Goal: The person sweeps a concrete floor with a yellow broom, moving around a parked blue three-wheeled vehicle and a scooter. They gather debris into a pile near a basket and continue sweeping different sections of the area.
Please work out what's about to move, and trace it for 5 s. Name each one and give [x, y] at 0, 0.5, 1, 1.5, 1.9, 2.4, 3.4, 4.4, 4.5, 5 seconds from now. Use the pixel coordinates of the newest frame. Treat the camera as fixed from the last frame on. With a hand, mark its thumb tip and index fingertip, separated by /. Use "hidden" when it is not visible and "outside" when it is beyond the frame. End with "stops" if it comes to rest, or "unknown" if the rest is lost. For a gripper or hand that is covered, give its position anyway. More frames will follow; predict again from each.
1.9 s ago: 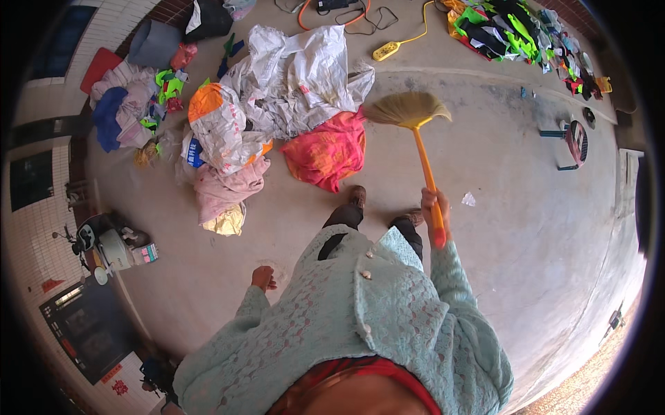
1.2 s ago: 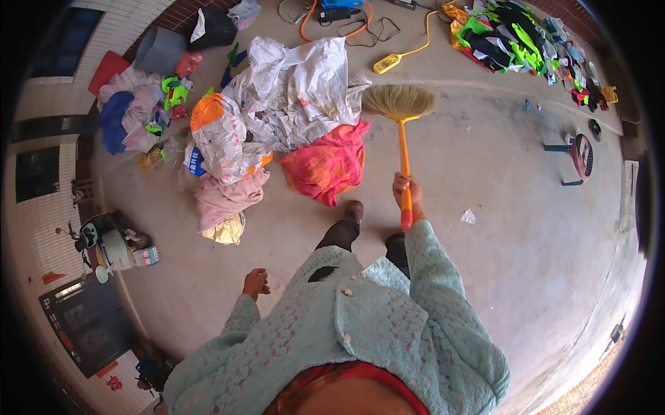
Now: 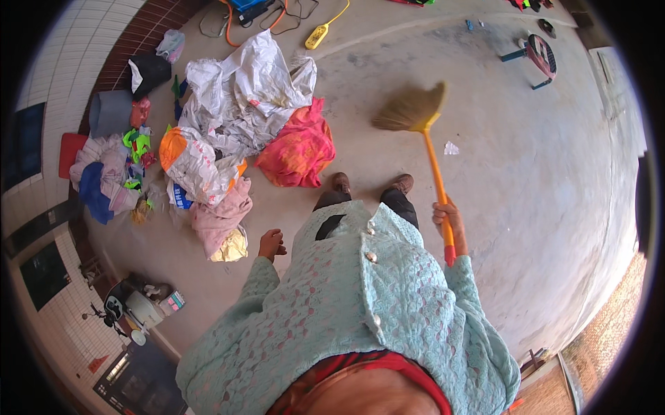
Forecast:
yellow broom with orange handle: [431, 154] [437, 173] [472, 193] [514, 175] [489, 132] [522, 125] [510, 45] [519, 44] [517, 51] [513, 48]
left hand: [280, 235]/[281, 231] [289, 218]/[289, 214] [289, 207]/[289, 202] [308, 184]/[307, 179] [308, 181]/[307, 176] [341, 143]/[342, 143] [354, 136]/[348, 135] [361, 130]/[356, 132] [357, 123]/[353, 126] [347, 107]/[346, 108]
right hand: [440, 205]/[442, 192] [448, 251]/[451, 228] [473, 240]/[475, 228] [503, 229]/[507, 212] [501, 176]/[496, 167] [537, 164]/[533, 158] [537, 79]/[528, 75] [528, 72]/[524, 71] [527, 84]/[523, 84] [526, 94]/[521, 88]

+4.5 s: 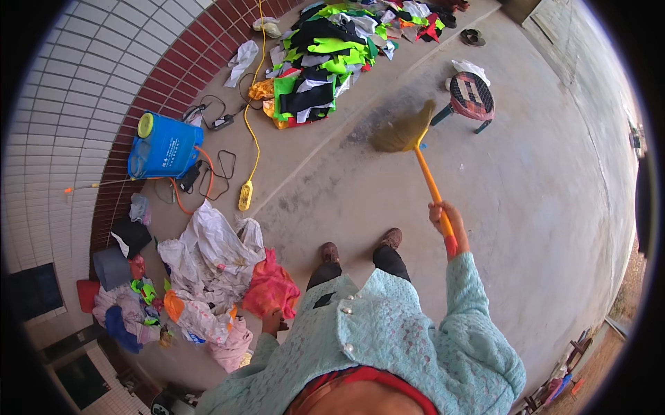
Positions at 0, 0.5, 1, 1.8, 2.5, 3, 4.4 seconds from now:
yellow broom with orange handle: [422, 162] [398, 198] [419, 200] [433, 237] [496, 239] [492, 234] [478, 312]
left hand: [281, 313]/[282, 310] [272, 298]/[274, 294] [269, 286]/[271, 284] [293, 251]/[293, 244] [292, 226]/[291, 222] [346, 175]/[346, 174] [382, 157]/[381, 157]
right hand: [439, 204]/[434, 205] [412, 265]/[411, 251] [446, 239]/[440, 239] [442, 285]/[440, 275] [482, 289]/[484, 273] [492, 279]/[491, 270] [444, 339]/[445, 334]

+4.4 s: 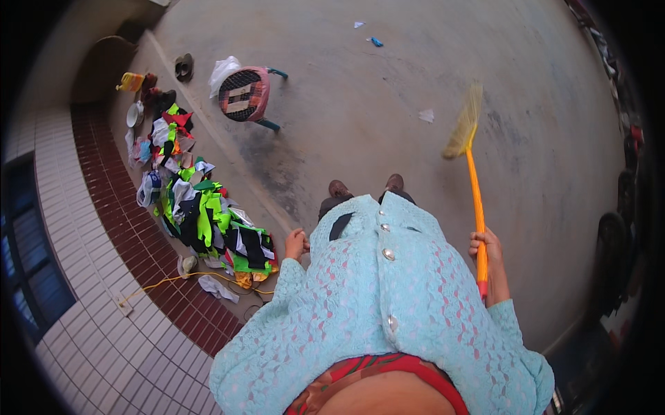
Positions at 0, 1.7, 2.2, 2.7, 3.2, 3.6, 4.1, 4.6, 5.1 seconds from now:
yellow broom with orange handle: [473, 174] [477, 209] [489, 147] [505, 225] [493, 155] [487, 121] [515, 136] [552, 207] [547, 211]
left hand: [303, 232]/[304, 228] [292, 217]/[293, 213] [295, 206]/[294, 203] [304, 201]/[303, 197] [451, 161]/[447, 163] [462, 170]/[460, 169] [442, 155]/[440, 152] [521, 189]/[515, 189] [533, 196]/[529, 197]
right hand: [479, 234]/[477, 224] [486, 207]/[484, 207] [496, 191]/[493, 186] [504, 229]/[502, 229] [481, 166]/[478, 168] [453, 145]/[455, 135] [481, 240]/[482, 240] [471, 253]/[469, 249] [497, 267]/[495, 266]

